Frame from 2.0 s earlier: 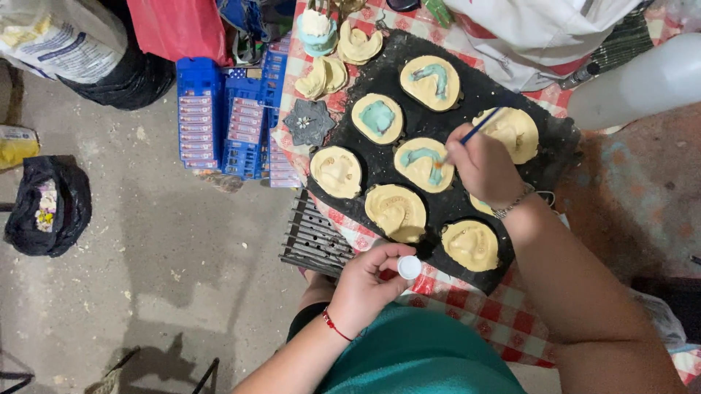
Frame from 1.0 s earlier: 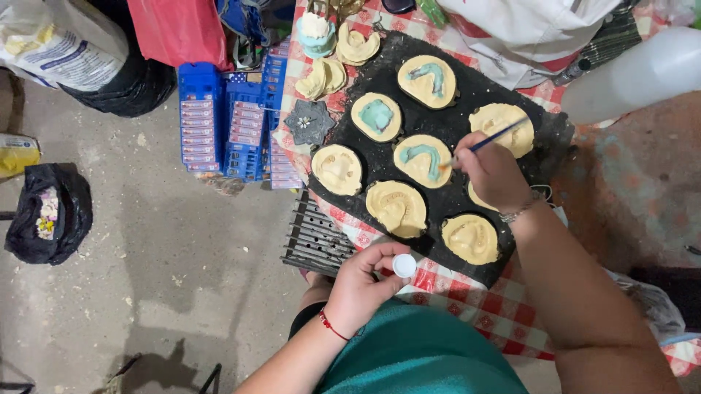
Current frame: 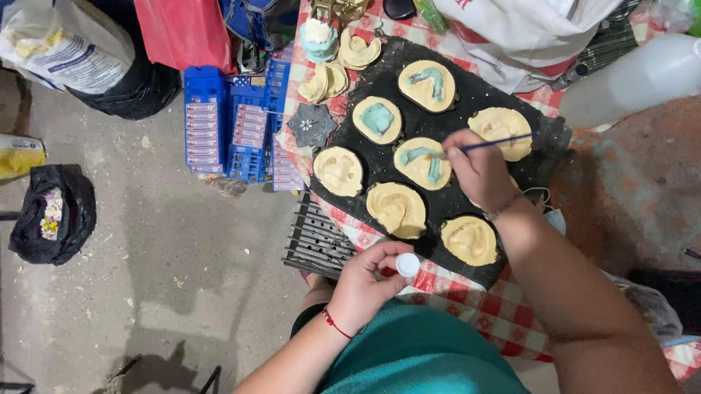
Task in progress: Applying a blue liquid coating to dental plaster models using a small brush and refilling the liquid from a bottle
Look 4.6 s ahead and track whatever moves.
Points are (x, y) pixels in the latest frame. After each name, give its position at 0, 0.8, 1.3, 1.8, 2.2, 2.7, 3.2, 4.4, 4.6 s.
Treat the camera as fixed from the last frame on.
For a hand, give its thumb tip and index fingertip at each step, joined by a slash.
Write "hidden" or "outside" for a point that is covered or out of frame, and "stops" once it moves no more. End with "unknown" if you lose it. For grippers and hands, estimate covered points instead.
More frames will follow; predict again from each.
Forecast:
small blue-handled paintbrush: (482, 144) (481, 130) (472, 276) (471, 136) (456, 142) (467, 133) (462, 145) (441, 124) (463, 118)
small white bottle cap: (407, 264) (402, 256) (394, 240) (390, 244) (397, 248) (392, 251) (394, 252) (393, 254) (388, 255)
left hand: (412, 280)/(412, 252) (410, 274)/(406, 242) (401, 255)/(392, 224) (398, 260)/(391, 230) (403, 264)/(396, 233) (399, 266)/(392, 235) (400, 268)/(393, 238) (401, 272)/(395, 241) (395, 271)/(389, 240)
right hand: (453, 150)/(445, 149) (463, 131)/(458, 135) (424, 262)/(407, 260) (442, 143)/(437, 141) (425, 154)/(421, 152) (438, 140)/(432, 138) (436, 151)/(432, 151) (416, 139)/(410, 140) (445, 133)/(444, 139)

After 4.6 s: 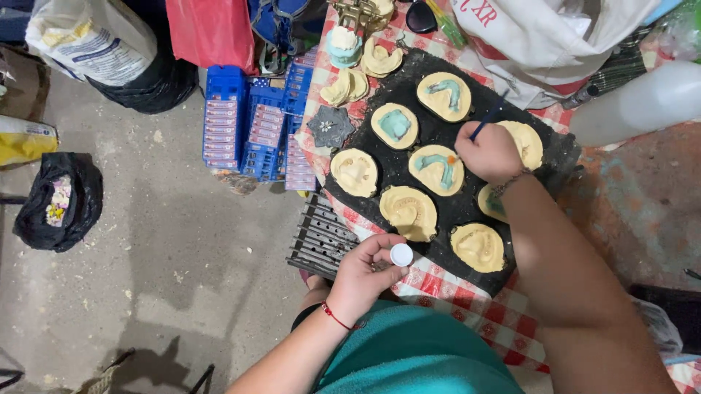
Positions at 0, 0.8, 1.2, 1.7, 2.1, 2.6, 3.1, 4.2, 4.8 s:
small blue-handled paintbrush: (479, 129) (499, 194) (488, 142) (472, 143) (479, 135) (477, 145) (437, 134) (470, 188) (468, 150)
right hand: (460, 143)/(459, 148) (466, 178)/(466, 180) (466, 143)/(462, 149) (449, 147)/(451, 150) (454, 137)/(449, 144) (451, 149)/(449, 154) (420, 147)/(424, 150) (447, 176)/(444, 182) (453, 154)/(455, 159)

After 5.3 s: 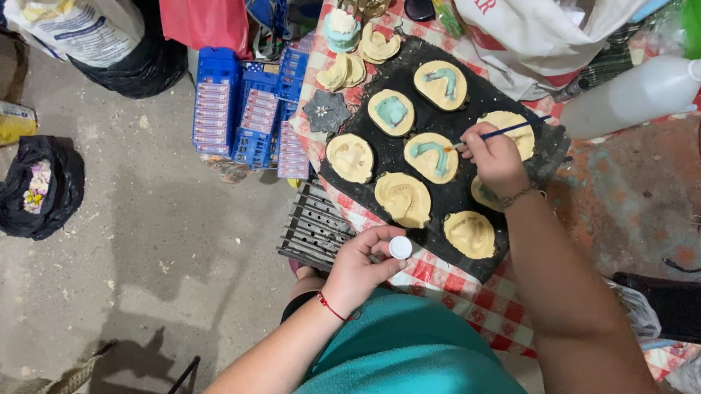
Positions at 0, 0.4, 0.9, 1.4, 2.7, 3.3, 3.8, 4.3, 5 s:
small blue-handled paintbrush: (496, 132) (486, 138) (466, 132) (500, 165) (392, 166) (372, 140) (376, 144) (368, 120) (397, 102)
small white bottle cap: (400, 247) (405, 249) (402, 248) (387, 239) (340, 220) (354, 229) (360, 233) stops
left hand: (407, 265)/(402, 234) (409, 266)/(406, 236) (407, 265)/(403, 235) (395, 255)/(389, 223) (348, 234)/(342, 209) (361, 243)/(355, 218) (367, 249)/(362, 223) stops
right hand: (471, 134)/(463, 142) (464, 133)/(455, 132) (437, 135)/(431, 135) (470, 154)/(463, 159) (364, 170)/(362, 169) (346, 139)/(343, 146) (348, 137)/(348, 140) (345, 132)/(343, 138) (375, 111)/(372, 119)

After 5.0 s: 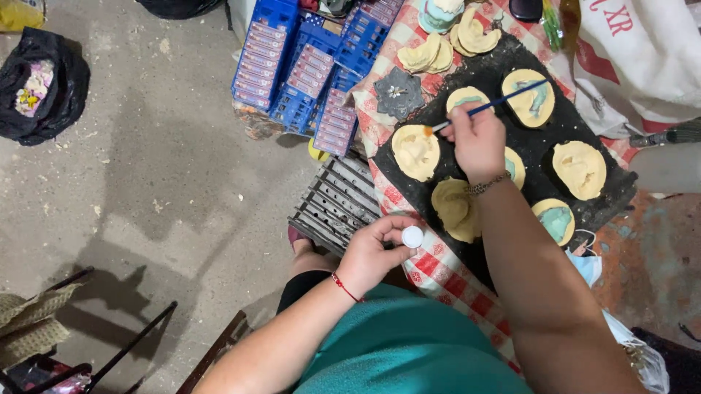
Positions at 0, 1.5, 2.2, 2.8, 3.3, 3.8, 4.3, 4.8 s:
small blue-handled paintbrush: (485, 106) (449, 186) (469, 192) (463, 170) (441, 152) (454, 165) (451, 122) (431, 117)
small white bottle cap: (412, 236) (417, 240) (405, 220) (402, 214) (407, 224) (410, 229) stops
left hand: (416, 254)/(416, 225) (421, 258)/(421, 229) (410, 238)/(407, 208) (407, 231)/(404, 202) (413, 242)/(411, 213) (414, 246)/(414, 218) stops
right hand: (457, 109)/(451, 117) (425, 176)/(426, 184) (449, 185)/(441, 191) (444, 162)/(437, 169) (411, 140)/(407, 141) (426, 158)/(429, 174) (428, 128)/(429, 138) (418, 123)/(424, 128)

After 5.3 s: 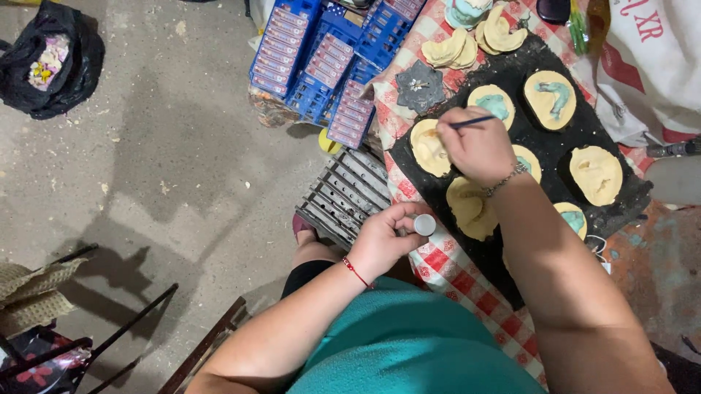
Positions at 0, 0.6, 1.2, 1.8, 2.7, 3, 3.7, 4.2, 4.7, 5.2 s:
small blue-handled paintbrush: (461, 125) (476, 134) (503, 236) (487, 131) (456, 120) (462, 122) (499, 217) (480, 221) (452, 124) (466, 124)
small white bottle cap: (424, 224) (425, 224) (422, 209) (423, 219) (425, 224) (425, 225) (422, 213) (422, 211) (421, 218) (426, 220)
left hand: (431, 241)/(430, 214) (431, 242)/(430, 214) (431, 227)/(427, 199) (430, 237)/(427, 211) (431, 240)/(429, 212) (430, 241)/(430, 213) (429, 228)/(426, 202) (427, 227)/(426, 199) (425, 234)/(424, 205) (431, 239)/(431, 208)
right hand: (443, 124)/(442, 128) (451, 125)/(451, 131) (453, 221)/(440, 216) (456, 130)/(459, 129) (447, 132)/(453, 132) (446, 132)/(454, 137) (461, 217)/(455, 211) (447, 218)/(441, 216) (435, 136)/(440, 139) (443, 133)/(445, 141)

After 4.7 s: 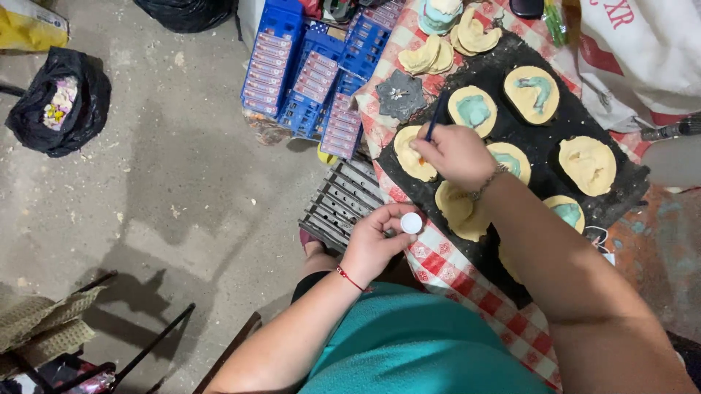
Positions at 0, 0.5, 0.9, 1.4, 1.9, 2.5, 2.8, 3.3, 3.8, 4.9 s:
small blue-handled paintbrush: (432, 129) (445, 127) (452, 124) (434, 125) (480, 235) (493, 216) (480, 151) (450, 124) (438, 131) (453, 149)
right hand: (416, 143)/(422, 145) (424, 139)/(427, 146) (427, 129)/(427, 136) (420, 133)/(424, 134) (428, 227)/(423, 223) (440, 214)/(432, 214) (447, 138)/(445, 143) (430, 132)/(433, 136) (421, 136)/(422, 139) (421, 148)/(417, 152)

